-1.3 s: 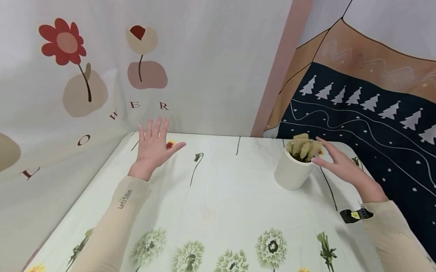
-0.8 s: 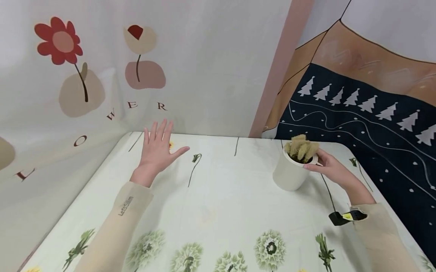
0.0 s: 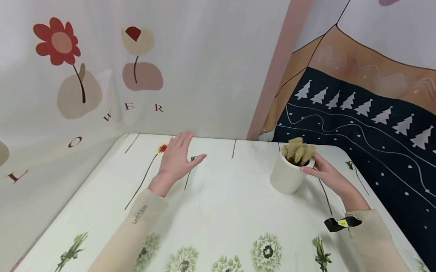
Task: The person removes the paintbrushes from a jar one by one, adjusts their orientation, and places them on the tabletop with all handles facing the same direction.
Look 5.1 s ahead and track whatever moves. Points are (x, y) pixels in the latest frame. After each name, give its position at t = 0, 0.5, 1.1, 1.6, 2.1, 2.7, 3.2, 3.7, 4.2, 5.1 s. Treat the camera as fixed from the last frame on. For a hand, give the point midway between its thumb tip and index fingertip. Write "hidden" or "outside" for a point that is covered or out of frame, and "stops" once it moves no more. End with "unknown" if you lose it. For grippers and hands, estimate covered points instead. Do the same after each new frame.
left hand: (193, 144) (212, 143) (235, 141) (252, 142) (266, 144) (282, 145) (290, 148) (291, 149) (292, 151) (288, 136)

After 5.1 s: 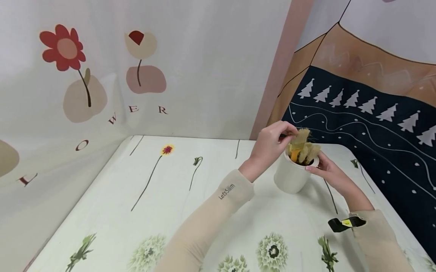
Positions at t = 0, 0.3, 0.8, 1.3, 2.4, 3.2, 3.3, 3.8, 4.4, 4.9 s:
orange-handled paintbrush: (296, 149) (296, 143) (274, 138) (226, 134) (217, 154) (225, 164) (226, 165) (228, 174) stops
left hand: (291, 136) (288, 129) (261, 120) (213, 114) (206, 129) (216, 140) (217, 142) (219, 154) (218, 153) (222, 148)

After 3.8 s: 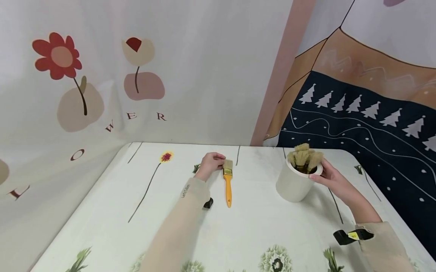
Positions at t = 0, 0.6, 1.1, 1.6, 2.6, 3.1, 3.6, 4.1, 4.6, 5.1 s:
left hand: (219, 160) (219, 159) (222, 154) (229, 151) (258, 147) (283, 156) (301, 165) (306, 167) (307, 167) (304, 160)

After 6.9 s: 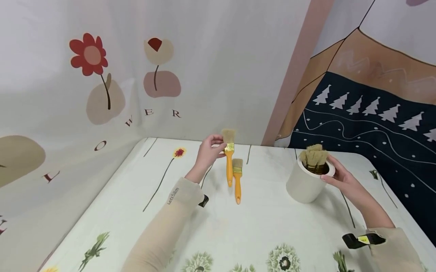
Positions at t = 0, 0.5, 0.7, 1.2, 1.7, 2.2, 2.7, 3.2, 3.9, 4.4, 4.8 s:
orange-handled paintbrush: (229, 156) (225, 170) (224, 175) stops
left hand: (219, 142) (216, 156) (216, 161) (216, 168) (216, 169) (216, 169) (215, 169) (214, 163) (229, 151) (246, 146) (263, 147)

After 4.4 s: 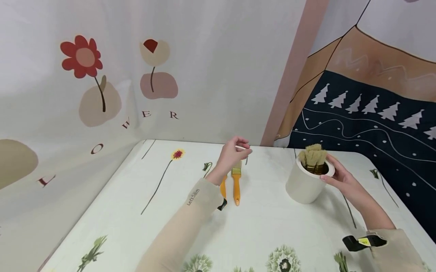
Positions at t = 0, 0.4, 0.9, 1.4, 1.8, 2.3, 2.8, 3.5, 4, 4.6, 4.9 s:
narrow orange-handled paintbrush: hidden hidden hidden hidden hidden hidden (325, 165) (312, 154) (298, 137) (268, 132) (248, 132)
left hand: (244, 147) (261, 148) (291, 154) (303, 160) (307, 163) (316, 170) (318, 168) (307, 144) (292, 126) (260, 118) (240, 116)

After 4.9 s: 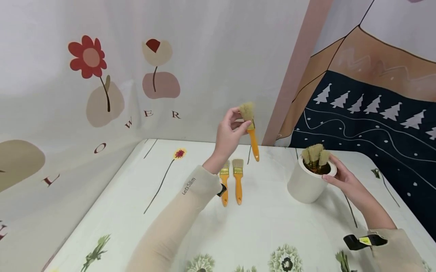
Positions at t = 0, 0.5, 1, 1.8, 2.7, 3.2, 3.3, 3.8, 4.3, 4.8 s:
narrow orange-handled paintbrush: (251, 132) (229, 146) (216, 161) (212, 179) stops
left hand: (243, 116) (220, 126) (210, 142) (207, 162) (205, 168) (203, 159) (203, 156) (210, 148) (220, 142) (234, 142)

